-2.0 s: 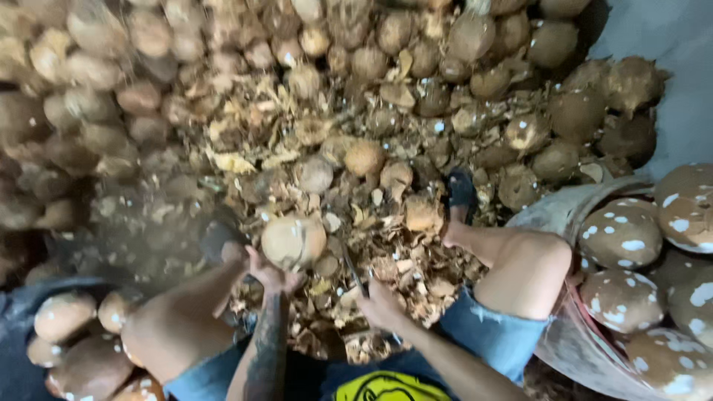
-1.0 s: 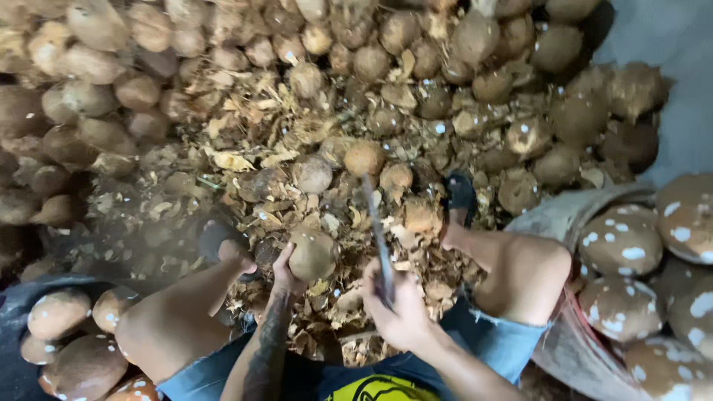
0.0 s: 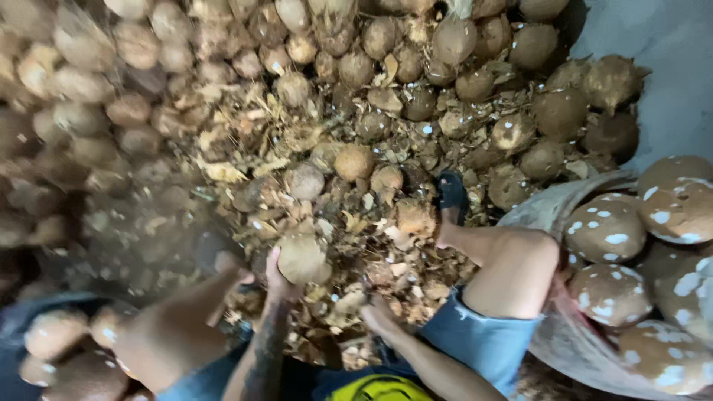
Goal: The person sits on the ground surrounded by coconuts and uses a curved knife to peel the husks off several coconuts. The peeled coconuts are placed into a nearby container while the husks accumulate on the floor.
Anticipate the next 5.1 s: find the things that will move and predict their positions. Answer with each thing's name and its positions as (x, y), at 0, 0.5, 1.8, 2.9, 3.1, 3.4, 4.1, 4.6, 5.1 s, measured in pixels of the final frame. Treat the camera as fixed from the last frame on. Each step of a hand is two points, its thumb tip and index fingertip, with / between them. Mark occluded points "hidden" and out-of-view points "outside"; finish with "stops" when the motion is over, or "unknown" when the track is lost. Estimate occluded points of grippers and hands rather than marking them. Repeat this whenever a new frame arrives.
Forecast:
pale peeled coconut: (302, 258) (305, 259) (304, 269) (292, 235) (268, 210) (135, 238) (64, 332) (74, 327) (90, 320)
curved knife with black handle: (365, 290) (336, 285) (359, 223) (317, 188) hidden hidden hidden hidden hidden
left hand: (274, 252)/(300, 241) (284, 252)/(303, 245) (277, 251)/(298, 247) (245, 231)/(273, 226) (187, 229)/(231, 210) outside/(63, 258) outside/(1, 350) outside/(16, 356) outside
right hand: (355, 314)/(355, 313) (357, 323)/(347, 315) (355, 258)/(356, 248) (291, 223)/(295, 217) (256, 218)/(267, 183) (115, 262)/(114, 211) (49, 365)/(15, 324) (75, 349)/(34, 315) (119, 260)/(125, 230)

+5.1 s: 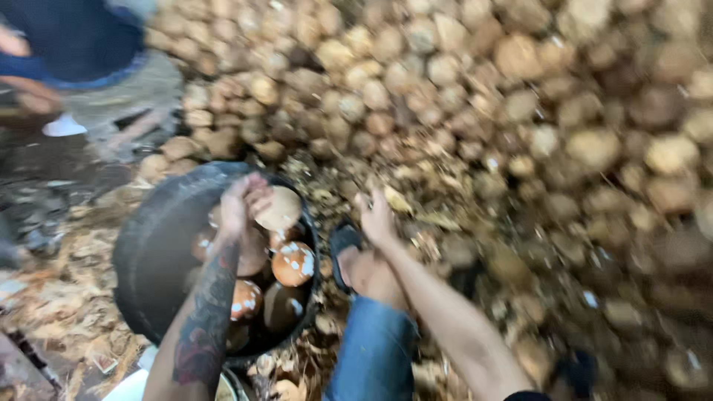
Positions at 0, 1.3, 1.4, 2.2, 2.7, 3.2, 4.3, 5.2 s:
curved knife with black handle: hidden (471, 286) (489, 290) (488, 243) (494, 255) stops
left hand: (252, 182)/(263, 178) (419, 236)/(423, 247) (422, 240)/(426, 248) (418, 257)/(416, 255) (464, 309)/(471, 291) (430, 319)/(446, 320) (447, 351)/(463, 335) (388, 330)/(395, 323)
right hand: (358, 202)/(370, 189) (459, 316)/(472, 309) (480, 321)/(490, 315) (498, 267)/(498, 260) (490, 294)/(491, 287) (476, 354)/(468, 328) (484, 361)/(488, 347) (425, 371)/(426, 351)

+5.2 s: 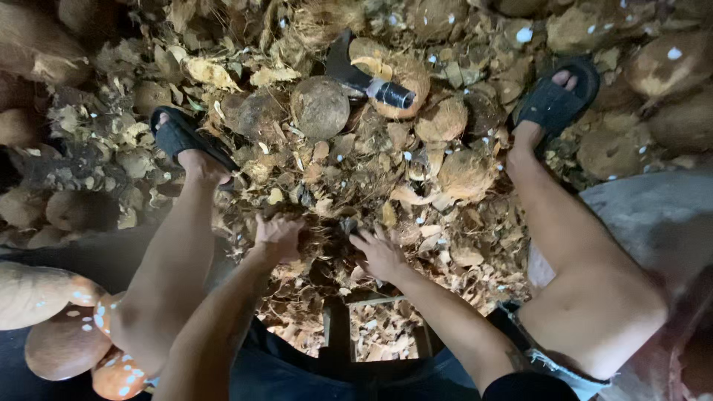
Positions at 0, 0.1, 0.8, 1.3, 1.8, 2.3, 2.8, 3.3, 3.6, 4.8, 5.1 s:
brown hairy coconut: hidden hidden hidden hidden hidden hidden hidden (397, 234) (364, 217) (333, 251) (338, 252)
left hand: (297, 260)/(304, 239) (292, 256)/(289, 241) (296, 271)/(303, 244) (259, 226)/(255, 211) (320, 248)/(313, 212) (316, 269)/(319, 257) (303, 242)/(302, 223) (302, 235)/(303, 214) (325, 219)/(325, 205) (321, 243)/(331, 232) (325, 242)/(336, 230)
right hand: (357, 267)/(350, 243) (364, 272)/(356, 253) (332, 201)/(333, 165) (331, 228)/(317, 207) (387, 257)/(364, 236) (410, 245)/(392, 214) (412, 257)/(395, 219) (416, 248)/(399, 217) (393, 248)/(371, 200) (385, 229)/(398, 221) (362, 226)/(363, 233)

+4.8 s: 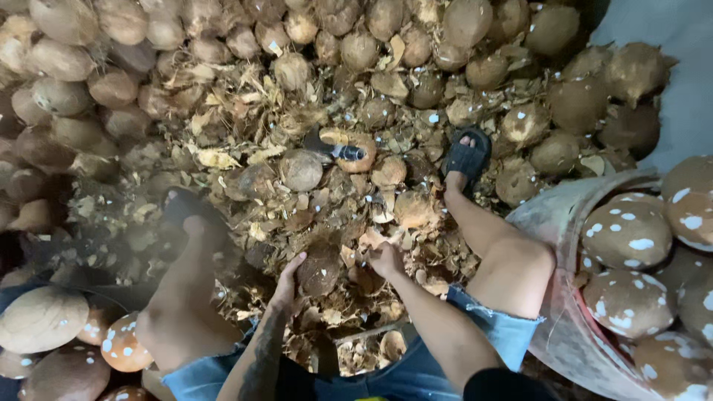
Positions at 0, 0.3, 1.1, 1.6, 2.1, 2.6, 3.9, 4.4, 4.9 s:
brown hairy coconut: (319, 271) (323, 272) (331, 273) (332, 270) (326, 274) (336, 276) (308, 264) (310, 247) (311, 241)
tuft of coconut husk fiber: hidden hidden hidden (360, 238) (381, 210) (345, 241) (435, 177) (349, 216) (289, 109)
left hand: (309, 257)/(316, 260) (312, 259)/(320, 260) (352, 264)/(340, 280) (332, 261)/(336, 262) (310, 258)/(332, 254) (337, 289)/(340, 248) (262, 263)/(295, 249) (281, 238)/(300, 231) (286, 231)/(306, 233)
right hand: (360, 258)/(370, 253) (340, 245)/(342, 255) (337, 241)/(338, 249) (385, 240)/(373, 245) (369, 214)/(368, 208) (320, 255)/(330, 250) (426, 188)/(431, 197) (340, 225)/(350, 215) (296, 119)/(295, 111)

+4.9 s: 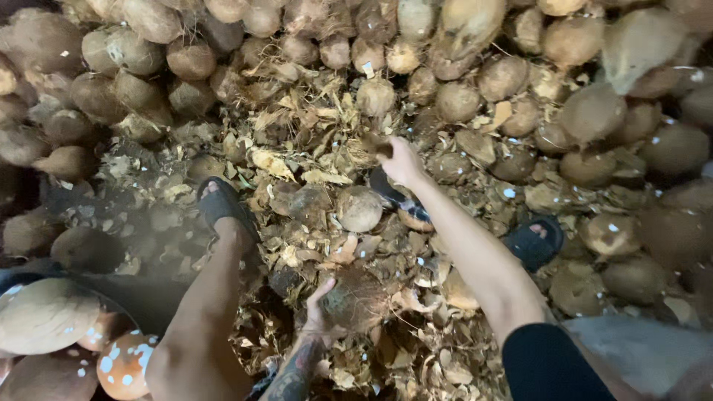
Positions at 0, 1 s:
tuft of coconut husk fiber: (374, 146) (362, 154)
right hand: (380, 160)/(380, 149) (397, 213)/(405, 211)

